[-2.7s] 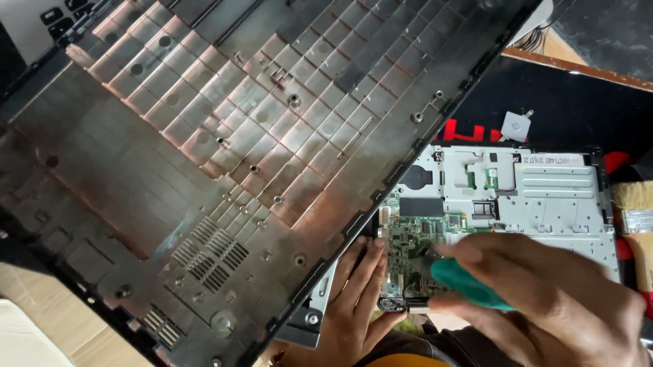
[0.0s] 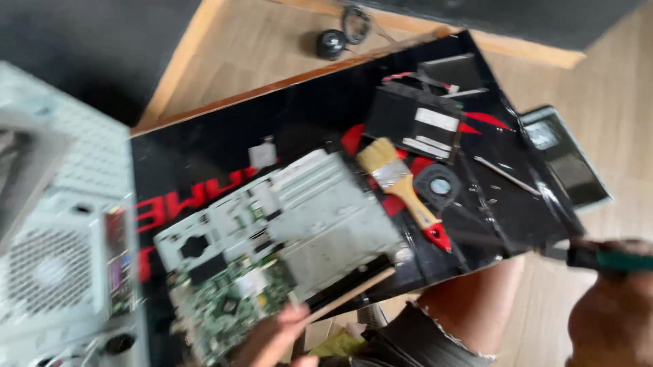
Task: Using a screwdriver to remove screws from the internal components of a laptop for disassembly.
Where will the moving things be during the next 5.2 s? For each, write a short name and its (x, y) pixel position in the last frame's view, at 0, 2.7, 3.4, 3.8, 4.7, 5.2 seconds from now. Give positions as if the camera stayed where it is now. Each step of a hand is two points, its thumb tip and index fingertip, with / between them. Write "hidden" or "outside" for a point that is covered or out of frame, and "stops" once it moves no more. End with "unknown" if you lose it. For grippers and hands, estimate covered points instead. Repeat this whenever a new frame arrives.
green-handled screwdriver: (576, 256) hidden (226, 246) (193, 263) (120, 285) (81, 302)
laptop chassis with motherboard: (281, 255) (274, 239) stops
left hand: (314, 362)/(308, 320) outside/(166, 354) (194, 338)/(163, 312) (200, 333)/(161, 310) (232, 351)/(189, 310) (227, 327)/(194, 295)

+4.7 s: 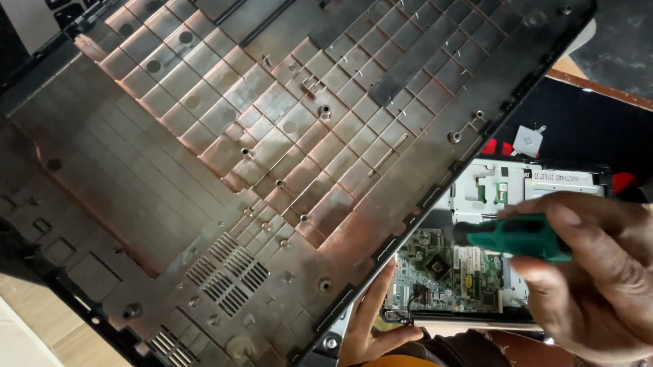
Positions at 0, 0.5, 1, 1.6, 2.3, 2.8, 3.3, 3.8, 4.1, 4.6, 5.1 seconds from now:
green-handled screwdriver: (490, 236) (485, 237) (479, 241) (500, 271) (508, 315) (504, 293) (498, 278) (504, 264) (492, 278) (578, 251) outside
laptop chassis with motherboard: (495, 245) (495, 245) (495, 245) (495, 245) (496, 265) (495, 260) (496, 259) (492, 257) (492, 255) (488, 257) (496, 266)
left hand: (427, 338)/(391, 268) (412, 306)/(404, 256) (397, 278)/(398, 240) (395, 308)/(398, 291) (395, 339)/(404, 313) (395, 343)/(405, 311) (392, 337)/(405, 308) (390, 336)/(402, 306) (390, 332)/(403, 306) (386, 332)/(411, 301) (406, 344)/(456, 326)
right hand: (528, 255)/(530, 202) (517, 260)/(550, 201) (498, 268)/(532, 206) (490, 290)/(522, 220) (471, 335)/(527, 277) (482, 306)/(508, 244) (460, 293)/(489, 225) (477, 287)/(508, 197) (483, 300)/(478, 221) (587, 249)/(628, 187) outside

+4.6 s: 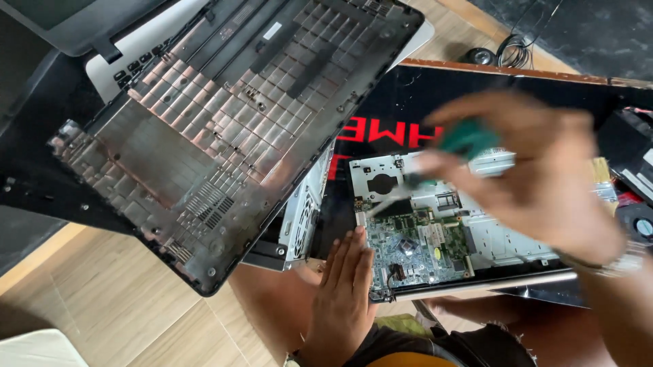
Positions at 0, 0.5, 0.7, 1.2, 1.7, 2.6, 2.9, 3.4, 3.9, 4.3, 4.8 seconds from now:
green-handled screwdriver: (434, 168) (644, 337) (577, 336) (580, 309) (559, 288) (504, 109) (569, 131) (526, 274) (504, 261) (511, 250) (469, 255)
laptop chassis with motherboard: (456, 221) (469, 228) (464, 243) (435, 262) (416, 266) (418, 247) (424, 246) (446, 238) (460, 219) (470, 218) (470, 216)
small square metal heatsink plate: (475, 128) (475, 128) (475, 128) (475, 128) (475, 128) (482, 117) (529, 128) (473, 280) (453, 269) (457, 253) (425, 260)
left hand: (366, 283)/(372, 248) (379, 288)/(411, 264) (399, 315)/(414, 294) (383, 335)/(386, 325) (419, 362)/(413, 355) (368, 351)/(351, 330) (387, 323)/(382, 303) (391, 306)/(381, 303) (394, 264)/(370, 275) (391, 255)/(360, 270) (412, 270)/(411, 251)
right hand: (438, 166)/(448, 122) (599, 339)/(601, 319) (544, 331)/(545, 314) (549, 308)/(551, 283) (538, 289)/(534, 266) (495, 129)/(491, 102) (542, 145)/(547, 126) (495, 284)/(489, 269) (470, 271)/(465, 265) (478, 257)/(475, 249) (440, 263)/(441, 254)

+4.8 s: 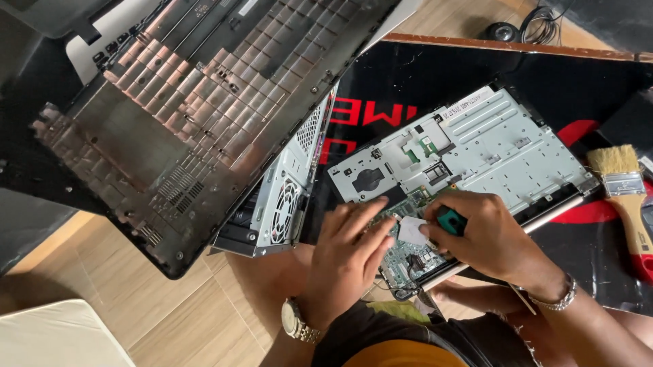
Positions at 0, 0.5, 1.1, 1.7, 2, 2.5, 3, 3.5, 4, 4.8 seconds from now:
green-handled screwdriver: (454, 223) (509, 238) (517, 274) (484, 270) (478, 263) (475, 263) (475, 269) hidden hidden (609, 343)
small square metal heatsink plate: (412, 230) (418, 228) (422, 232) (416, 233) (416, 231) (419, 232) (423, 231) (421, 230) (420, 229) (419, 248)
left hand: (393, 237)/(392, 219) (409, 245)/(411, 224) (417, 249)/(419, 225) (401, 246)/(397, 218) (402, 245)/(400, 224) (412, 247)/(407, 231) (411, 243)/(418, 227) (402, 241)/(413, 228) (405, 245)/(415, 228) (447, 271)/(456, 255)
right hand: (425, 232)/(426, 223) (473, 240)/(476, 225) (479, 272)/(484, 255) (453, 264)/(460, 245) (448, 257)/(454, 239) (448, 259)/(449, 235) (455, 266)/(451, 243) (461, 279)/(450, 259) (457, 277)/(450, 258) (606, 358)/(600, 313)

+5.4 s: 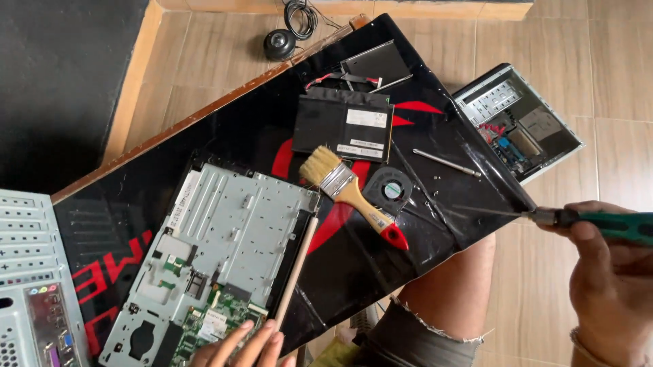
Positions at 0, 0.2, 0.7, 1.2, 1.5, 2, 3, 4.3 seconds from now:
green-handled screwdriver: (566, 217) (569, 194) (555, 202) (495, 228) (494, 234) (499, 240) (504, 235) (531, 251)
left hand: (292, 359)/(282, 334) (332, 341)/(327, 316) (336, 338)/(329, 319) (344, 329)/(336, 309) (406, 309)/(397, 273) (405, 262)/(398, 243) (414, 246)/(418, 247) (409, 271)/(409, 259)
right hand: (576, 220)/(579, 213) (568, 197)/(583, 188) (556, 207)/(571, 196) (507, 234)/(562, 201) (507, 241)/(554, 215) (519, 247)/(558, 212) (526, 241)/(560, 205) (549, 261)/(602, 230)

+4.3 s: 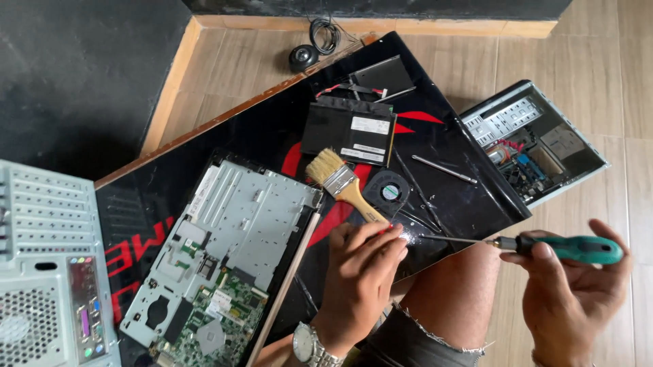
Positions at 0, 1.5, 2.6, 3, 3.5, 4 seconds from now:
green-handled screwdriver: (527, 246) (376, 330) (349, 313) (336, 318) (332, 318) (326, 321)
small square metal heatsink plate: (210, 336) (210, 336) (199, 326) (199, 326) (196, 327) (191, 329)
left hand: (405, 255)/(405, 243) (221, 365)/outside outside/(190, 340) (205, 363)/(188, 338) stops
right hand: (543, 255)/(596, 226) (383, 331)/(386, 303) (354, 327)/(357, 298) (341, 334)/(339, 299) (337, 334)/(335, 297) (330, 333)/(330, 305)

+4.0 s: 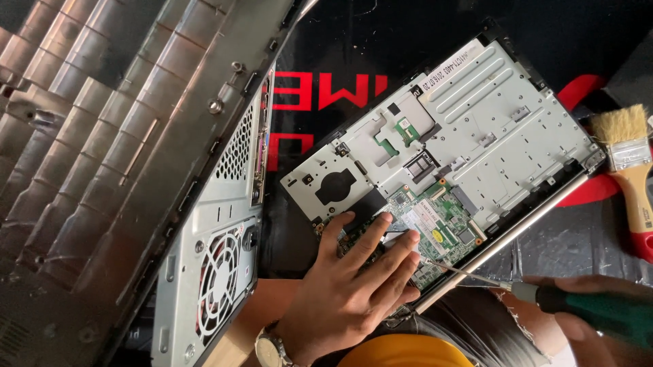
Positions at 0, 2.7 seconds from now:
small square metal heatsink plate: (396, 240) (407, 257)
left hand: (416, 290)/(413, 255) (458, 343)/(455, 333)

